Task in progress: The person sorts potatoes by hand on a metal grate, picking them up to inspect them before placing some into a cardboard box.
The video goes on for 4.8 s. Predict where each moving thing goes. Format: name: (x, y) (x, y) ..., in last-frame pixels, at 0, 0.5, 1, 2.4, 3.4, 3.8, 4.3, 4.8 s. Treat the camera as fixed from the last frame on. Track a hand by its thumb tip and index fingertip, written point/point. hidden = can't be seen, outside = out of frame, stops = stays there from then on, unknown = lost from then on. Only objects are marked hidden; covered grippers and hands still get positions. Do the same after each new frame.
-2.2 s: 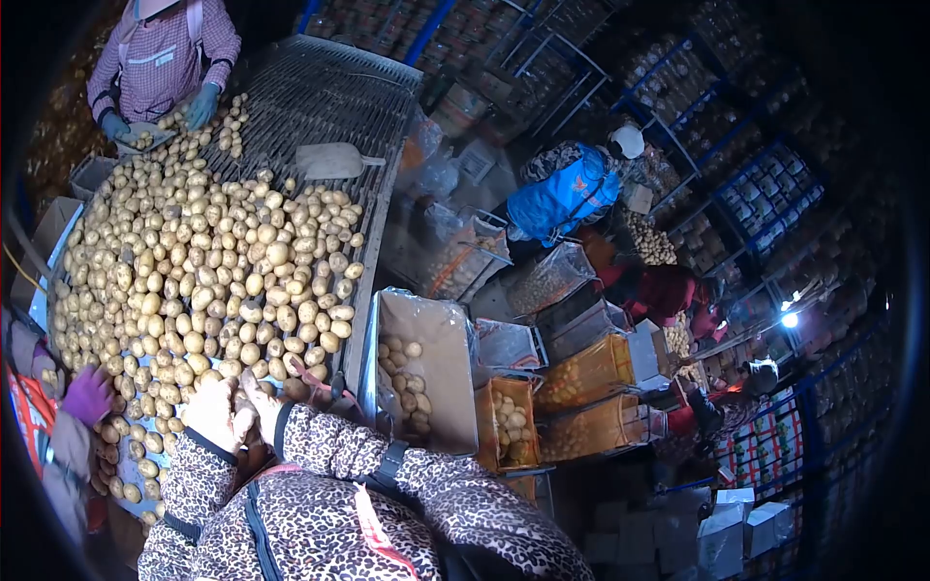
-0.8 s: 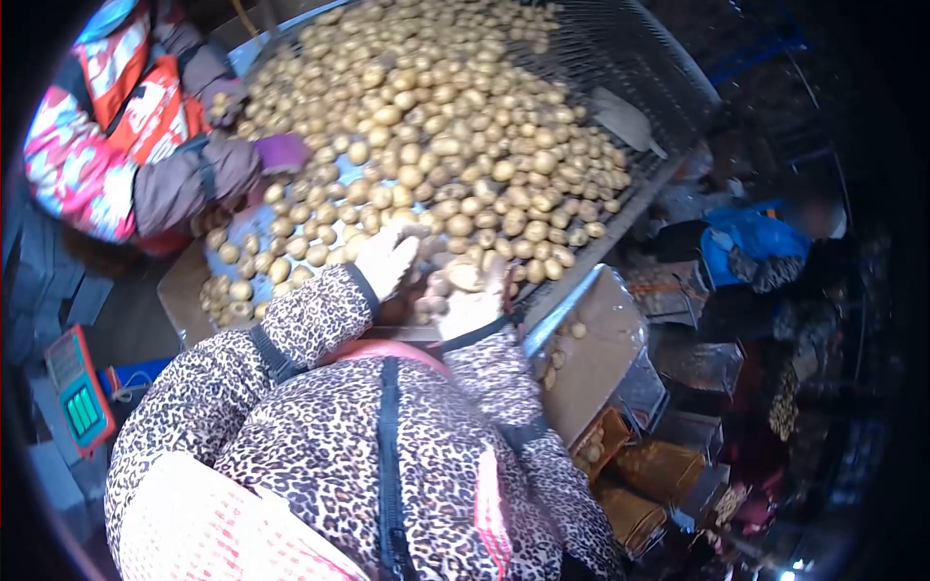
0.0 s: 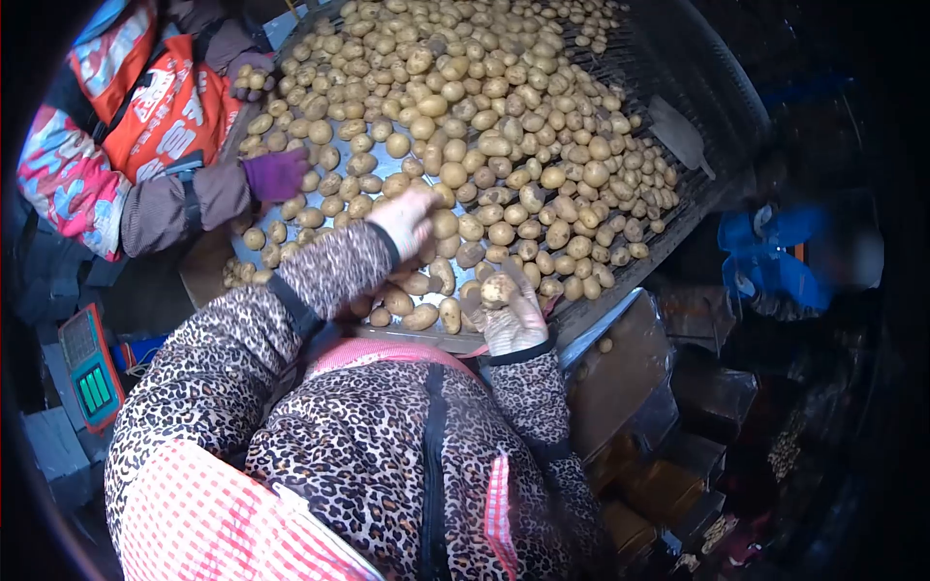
blemished yellow potato: (497, 289) (556, 308) (467, 278) hidden hidden hidden hidden hidden
round yellow potato: hidden hidden hidden hidden hidden hidden (579, 321) (580, 443)
left hand: (430, 218)/(442, 196) (476, 205)/(490, 178) (469, 300)/(490, 256) (416, 269)/(434, 234) (366, 284)/(380, 253) (342, 328)/(351, 297) (451, 311)/(476, 291) (452, 303)/(484, 282)
right hand: (513, 289)/(505, 258) (578, 282)/(556, 275) (540, 261)/(460, 247) (540, 181)/(554, 161) (483, 239)/(482, 224) (406, 215)/(418, 205) (610, 322)/(585, 292) (597, 441)/(596, 432)

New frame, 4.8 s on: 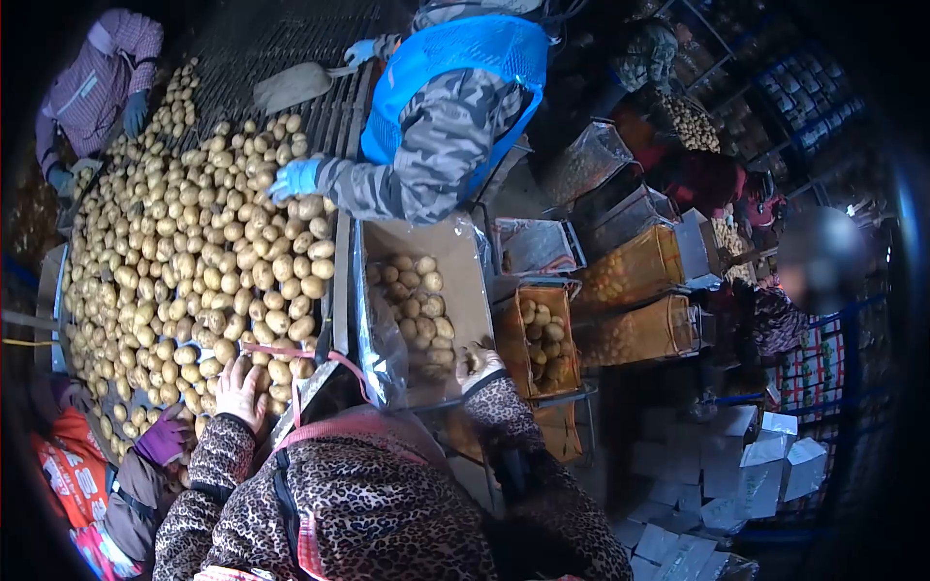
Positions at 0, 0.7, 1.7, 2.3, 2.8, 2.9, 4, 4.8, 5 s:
oval yellow potato: hidden hidden hidden (170, 321) (450, 310) (498, 306) hidden hidden hidden
left hand: (262, 402)/(256, 367) (266, 385)/(252, 352) (223, 486)/(199, 466) (193, 453)/(178, 431) (220, 402)/(218, 376) (225, 400)/(223, 373) (216, 475)/(191, 449) stops
right hand: (481, 342)/(473, 336) (471, 252)/(474, 239) (185, 371)/(172, 345) (170, 287)/(158, 310) (467, 281)/(447, 287) (518, 287)/(495, 286) (177, 360)/(170, 347) (255, 299)/(255, 256) (220, 365)/(209, 327)

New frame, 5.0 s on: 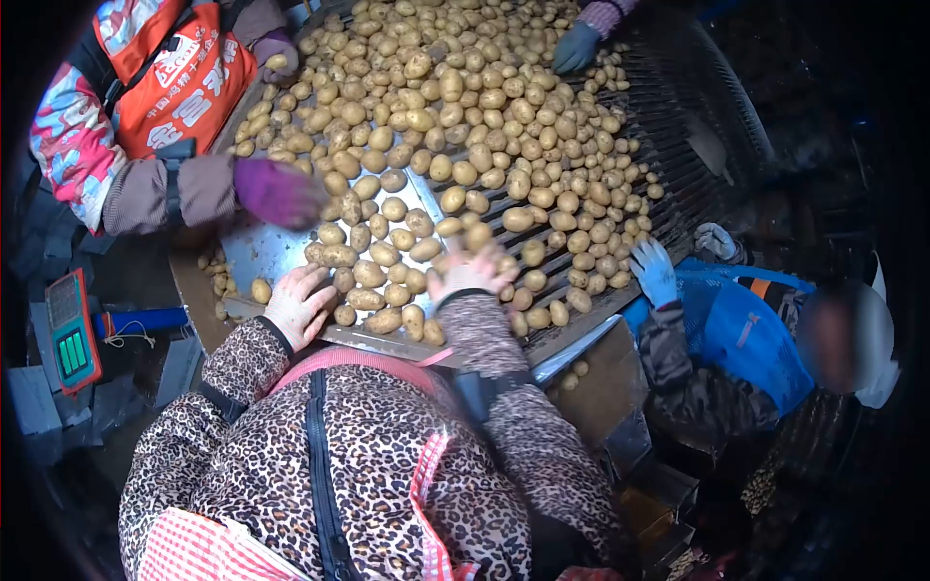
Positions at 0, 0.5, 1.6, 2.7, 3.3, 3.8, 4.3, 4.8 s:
large mottled potato: hidden hidden hidden hidden hidden (564, 277) (569, 273) (554, 317)
left hand: (321, 316)/(333, 288) (316, 337)/(329, 318) (482, 400)/(489, 368) (391, 347)/(408, 320) (340, 345)/(353, 320) (350, 331)/(358, 314) (341, 332)/(349, 311) (353, 324)/(365, 307)
right hand: (434, 274)/(463, 239) (516, 211)/(545, 193) (523, 381)/(508, 373) (579, 363)/(591, 347) (540, 283)/(562, 262) (490, 313)/(528, 270) (555, 272)/(580, 269) (528, 321)/(570, 301)

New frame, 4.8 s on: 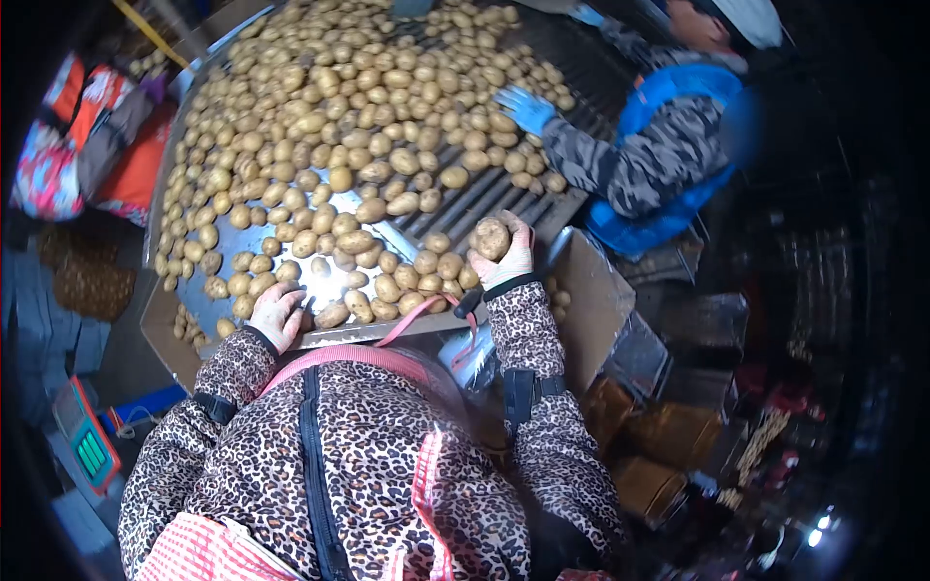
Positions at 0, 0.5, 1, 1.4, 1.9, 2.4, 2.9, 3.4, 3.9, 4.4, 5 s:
large mottled potato: (490, 238) (573, 402) hidden hidden hidden hidden hidden hidden hidden hidden hidden
smooth golden potato: hidden hidden hidden hidden hidden hidden (254, 282) (230, 314) (240, 327) (227, 335) (271, 315)
left hand: (299, 315)/(305, 296) (323, 322)/(339, 302) (322, 322)/(337, 302) (271, 342)/(279, 323) (249, 349)/(253, 334) (247, 352)/(251, 333) (230, 261)/(250, 248) (223, 290)/(243, 285) (234, 303)/(246, 296) (217, 311)/(230, 305) (277, 254)/(278, 222)
right hand: (465, 252)/(498, 216) (597, 400)/(591, 386) (599, 454)/(602, 447) (374, 258)/(385, 218) (354, 215)/(354, 197) (321, 184)/(345, 165) (272, 262)/(258, 242) (307, 108)/(328, 89) (295, 286)/(281, 256) (310, 116)/(309, 90) (324, 188)/(302, 217)

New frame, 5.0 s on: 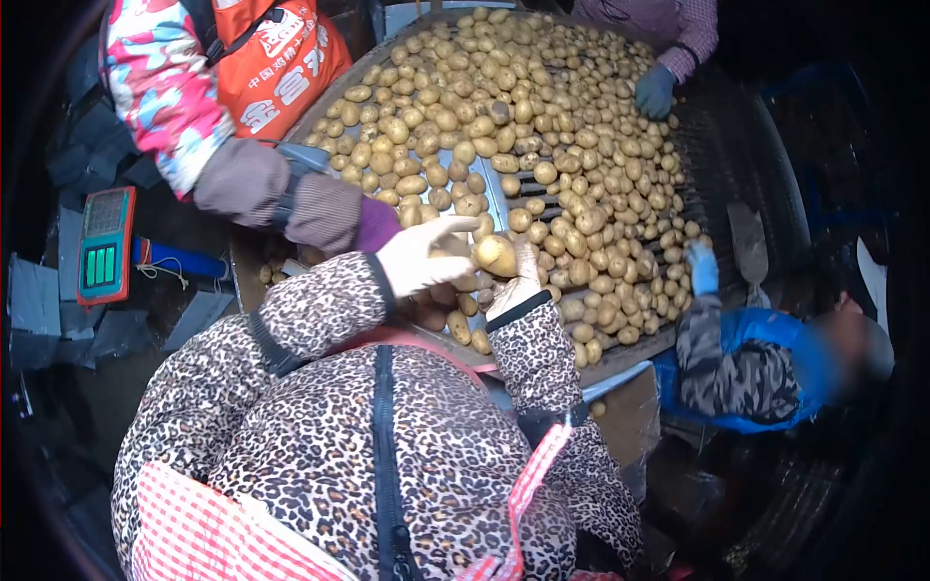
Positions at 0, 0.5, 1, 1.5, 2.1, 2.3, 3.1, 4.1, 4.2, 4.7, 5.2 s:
smooth golden potato: (408, 303) (471, 320) (514, 352) (545, 419) (542, 487) (532, 484) (541, 501) hidden hidden hidden hidden
oblong golden potato: (496, 256) (510, 324) (541, 423) (543, 487) (527, 517) (498, 544) hidden hidden hidden hidden hidden
left hand: (466, 268)/(473, 235) (505, 301)/(514, 308) (524, 330)/(548, 343) (531, 440)/(560, 419) (524, 508)/(546, 482) (521, 497)/(532, 482) (512, 512)/(562, 502) (390, 310)/(407, 294) (369, 301)/(383, 286) (372, 292)/(388, 278) (395, 255)/(407, 241)
right hand: (524, 232)/(484, 237) (534, 313)/(500, 305) (556, 435)/(558, 395) (557, 498)/(566, 469) (551, 525)/(549, 508) (519, 552)/(518, 538) (519, 541)/(517, 528) (578, 248)/(610, 231) (540, 227)/(570, 205) (502, 247)/(499, 228) (445, 260)/(482, 230)

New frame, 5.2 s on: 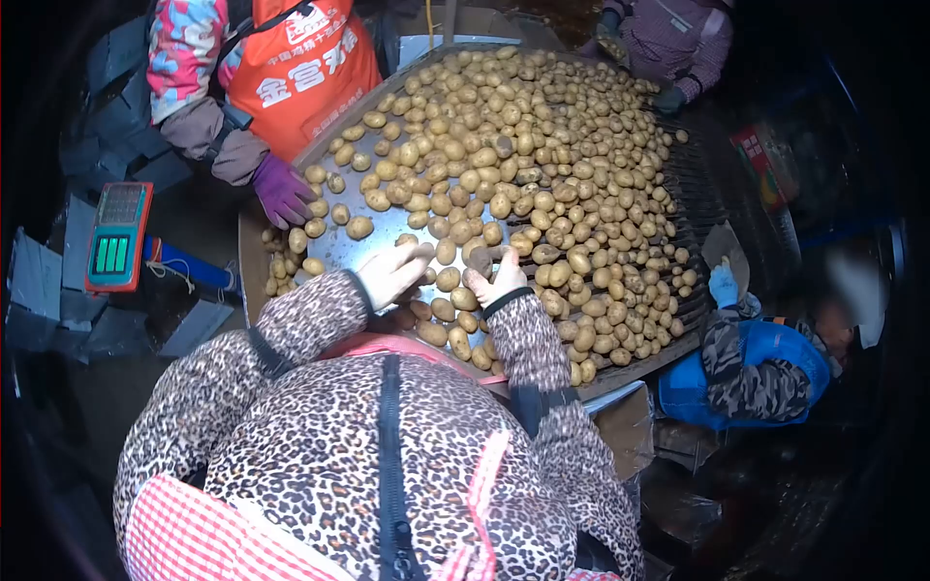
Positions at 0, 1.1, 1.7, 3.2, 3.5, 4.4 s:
dirt-speckled oblong potato: hidden (530, 265) (512, 294) (524, 300) (512, 285) (524, 281)
left hand: (422, 267)/(432, 257) (506, 242)/(512, 241) (518, 310)/(533, 265) (502, 279)/(518, 249) (505, 303)/(522, 260) (500, 251)/(485, 235)
right hand: (465, 277)/(498, 253) (545, 261)/(525, 257) (534, 296)/(508, 288) (540, 276)/(489, 276) (543, 270)/(489, 273) (526, 274)/(524, 275)

